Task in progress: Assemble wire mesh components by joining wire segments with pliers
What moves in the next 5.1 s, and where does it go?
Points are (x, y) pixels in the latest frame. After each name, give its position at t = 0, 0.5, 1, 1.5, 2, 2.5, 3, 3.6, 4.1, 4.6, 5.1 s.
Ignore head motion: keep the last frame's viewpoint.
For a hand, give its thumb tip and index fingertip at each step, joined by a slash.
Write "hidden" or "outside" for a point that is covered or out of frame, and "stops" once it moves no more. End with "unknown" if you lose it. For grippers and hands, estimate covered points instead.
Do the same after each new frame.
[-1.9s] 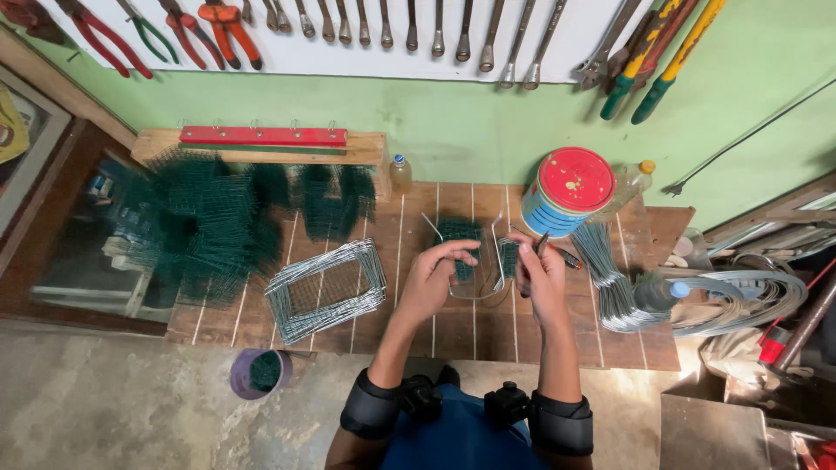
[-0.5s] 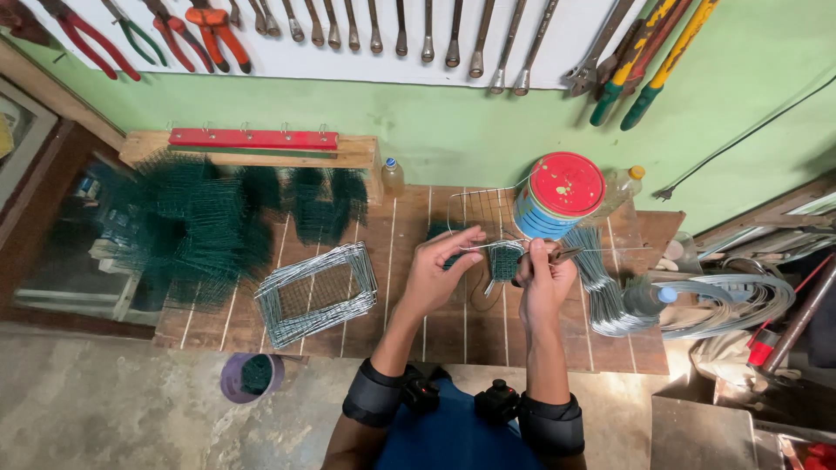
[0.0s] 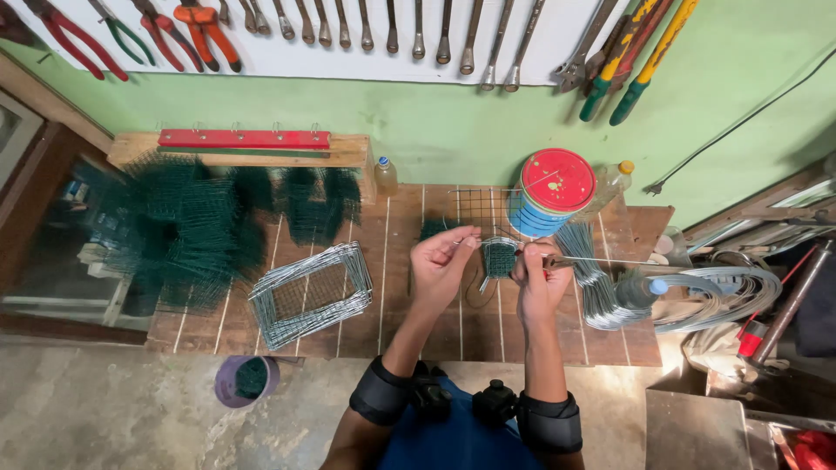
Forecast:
red-handled pliers: (551, 262) (546, 264) (542, 259) (535, 256) (525, 259) (520, 255) (515, 255) (498, 258) (505, 269) (510, 270) (520, 269)
wire frame with mesh attached: (489, 217) (481, 220) (476, 217) (471, 212) (461, 210) (460, 215) (444, 213) (429, 211) (442, 214) (450, 217) (457, 217)
left hand: (470, 241)/(473, 227) (464, 245)/(467, 229) (467, 249)/(461, 218) (468, 247)/(461, 214) (456, 234)/(453, 213) (446, 241)/(444, 215) (457, 259)/(460, 228) (443, 238)/(442, 214) (452, 244)/(451, 221) (459, 246)/(457, 230) (474, 249)/(469, 227)
right hand: (532, 247)/(527, 255) (526, 246)/(521, 254) (523, 243)/(517, 250) (518, 238)/(510, 245) (506, 241)/(499, 247) (502, 241)/(494, 247) (494, 239)/(485, 248) (476, 243)/(471, 249) (481, 254)/(477, 257) (487, 255)/(482, 259) (498, 254)/(493, 259)

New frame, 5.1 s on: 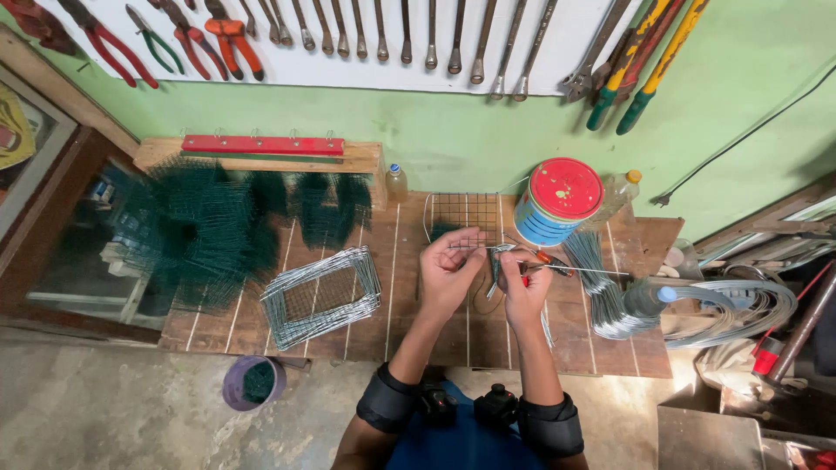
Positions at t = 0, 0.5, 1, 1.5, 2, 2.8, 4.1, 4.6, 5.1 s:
red-handled pliers: (528, 272) (532, 267) (521, 265) (527, 265) (536, 267) (519, 276) (546, 355) (548, 308) (524, 292)
wire frame with mesh attached: (466, 219) (470, 216) (461, 215) (467, 215) (474, 214) (464, 222) (501, 308) (507, 268) (501, 268)
left hand: (482, 251)/(478, 229) (493, 255)/(488, 221) (479, 241)/(477, 223) (486, 246)/(481, 218) (494, 243)/(490, 228) (443, 252)/(442, 221) (486, 320)/(481, 294) (496, 293)/(497, 277) (497, 284)/(487, 262)
right hand: (506, 256)/(501, 261) (515, 251)/(508, 257) (500, 250)/(494, 254) (510, 250)/(501, 254) (516, 253)/(509, 258) (509, 279)/(496, 258) (531, 350)/(535, 347) (545, 310)/(546, 306) (525, 298)/(529, 299)

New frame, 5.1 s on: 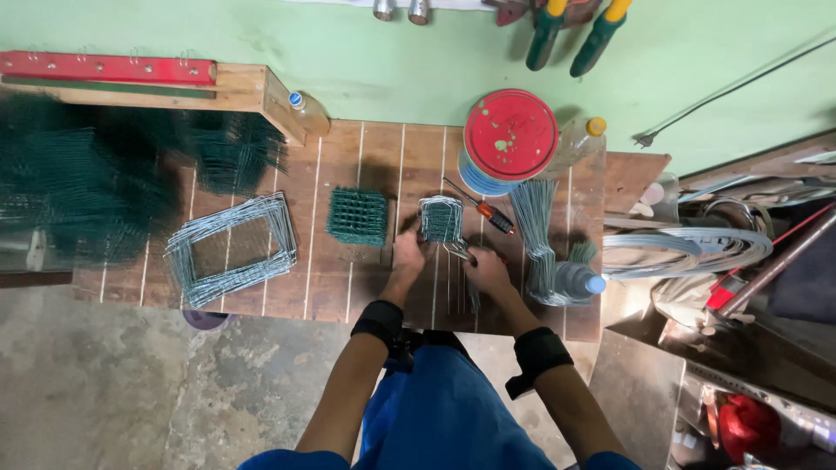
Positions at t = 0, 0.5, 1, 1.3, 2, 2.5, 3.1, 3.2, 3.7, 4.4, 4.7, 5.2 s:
red-handled pliers: (465, 253) (460, 249) (469, 245) (467, 242) (467, 248) (553, 287) (616, 271) (617, 268) (624, 276) (627, 320) (623, 324) (524, 278)
bent silver wire: hidden hidden hidden hidden hidden hidden hidden hidden hidden (578, 276) (559, 288) (453, 214)
left hand: (435, 243)/(423, 217) (439, 236)/(418, 224) (437, 234)/(414, 231) (420, 234)/(418, 231) (441, 240)/(417, 201) (498, 254)/(506, 229) (567, 285)/(581, 259) (566, 286)/(580, 258) (583, 272)/(585, 263) (577, 277)/(582, 269) (555, 284)/(560, 269) (442, 237)/(437, 207)
right hand: (466, 261)/(470, 261) (460, 255)/(466, 255) (460, 248)/(468, 236) (451, 249)/(458, 218) (461, 258)/(473, 238) (538, 292)/(539, 277) (593, 278)/(594, 268) (598, 279)/(595, 269) (604, 291)/(598, 274) (615, 311)/(618, 304) (607, 313)/(609, 306) (506, 268)/(507, 251)

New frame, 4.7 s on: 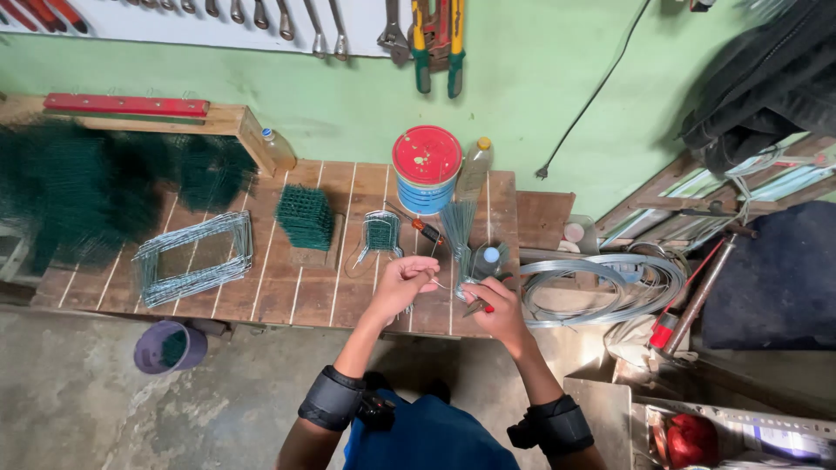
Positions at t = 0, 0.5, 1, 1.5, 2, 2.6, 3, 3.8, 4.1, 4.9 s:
red-handled pliers: (479, 305) (383, 246) (337, 209) (342, 201) (327, 210) (335, 210) (345, 211) (338, 213) (342, 215) (320, 164)
bent silver wire: (435, 278) (338, 197) (205, 168) (197, 184) (206, 199) (198, 201) (199, 201) (198, 198) (195, 197) (224, 165)
green mesh square: hidden hidden hidden hidden hidden hidden (307, 215) (307, 215) (309, 214) (284, 150)
left hand: (430, 273)/(438, 262) (327, 213)/(328, 192) (203, 167)/(203, 148) (193, 182)/(195, 163) (204, 197)/(208, 181) (196, 205)/(201, 189) (197, 209)/(202, 193) (196, 207)/(201, 192) (192, 206)/(197, 191) (212, 157)/(223, 135)
right hand: (469, 296)/(465, 286) (372, 239)/(368, 221) (311, 229)/(336, 177) (318, 225)/(335, 178) (302, 232)/(320, 186) (317, 236)/(327, 194) (329, 238)/(334, 198) (330, 220)/(336, 209) (336, 223)/(330, 216) (309, 148)/(310, 163)

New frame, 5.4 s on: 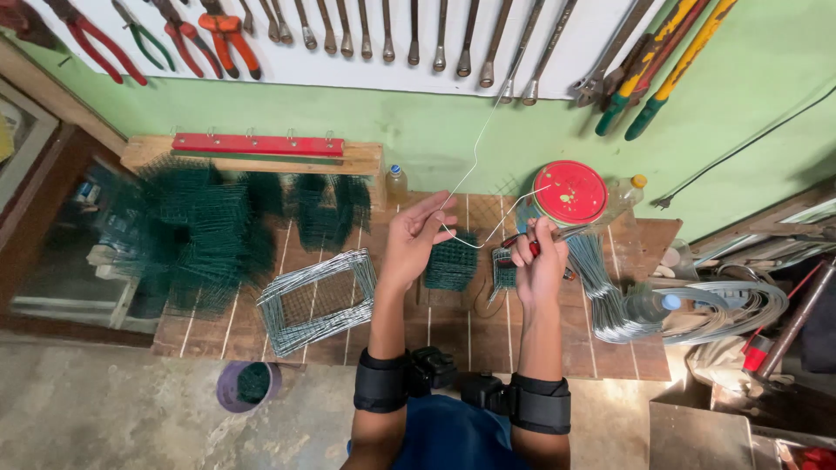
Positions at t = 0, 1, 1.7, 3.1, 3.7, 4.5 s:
red-handled pliers: (542, 239) (545, 240) (545, 239) (554, 258) (564, 264) (544, 249)
bent silver wire: (445, 222) (459, 233) (456, 240) (484, 250) stops
left hand: (440, 213)/(447, 193) (496, 233)/(478, 190) (496, 243)/(480, 190) (490, 262)/(485, 204) (497, 265)/(495, 207) (490, 250)/(472, 197)
right hand: (548, 219)/(537, 226) (532, 219)/(526, 232) (526, 222)/(519, 227) (528, 252)/(530, 243) (541, 245)/(537, 245) (521, 241)/(527, 226)

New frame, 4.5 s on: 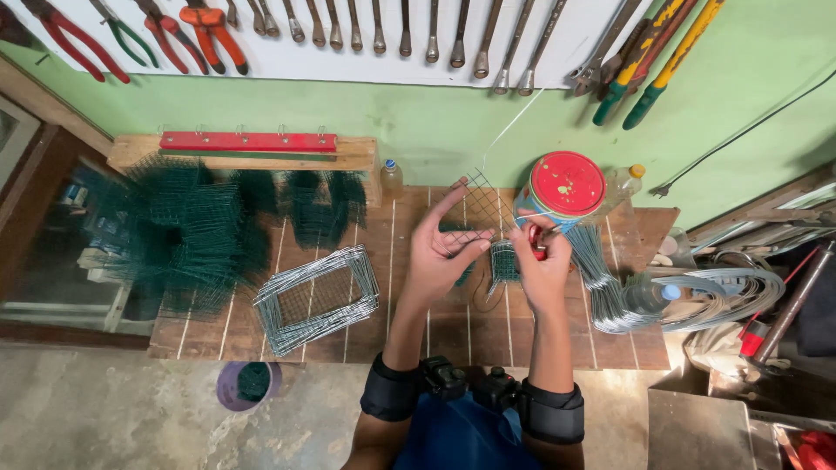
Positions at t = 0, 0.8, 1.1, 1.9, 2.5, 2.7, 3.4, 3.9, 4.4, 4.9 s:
red-handled pliers: (537, 239) (548, 237) (546, 237) (556, 259) (559, 254) (545, 238) (547, 240) (549, 237) (514, 228) (513, 228)
bent silver wire: (475, 242) (477, 246) (480, 244) (487, 253) (488, 253) (479, 245) (478, 240) (477, 242) (470, 232) (470, 233)
green mesh square: (475, 213) (478, 225) (476, 218) (488, 226) (488, 223) (475, 218) (479, 218) (478, 219) (470, 216) (470, 220)
left hand: (482, 242)/(463, 188) (489, 248)/(489, 201) (483, 246)/(466, 188) (483, 266)/(484, 203) (487, 262)/(480, 197) (481, 251)/(468, 190) (491, 245)/(476, 196) (490, 247)/(478, 196) (473, 239)/(464, 198) (474, 242)/(468, 203)
right hand: (514, 231)/(520, 216) (525, 226)/(525, 236) (524, 229)/(520, 232) (523, 247)/(523, 244) (527, 242)/(526, 243) (521, 230)/(516, 223) (531, 229)/(529, 220) (527, 227)/(524, 220) (513, 234)/(509, 232) (512, 233)/(512, 237)

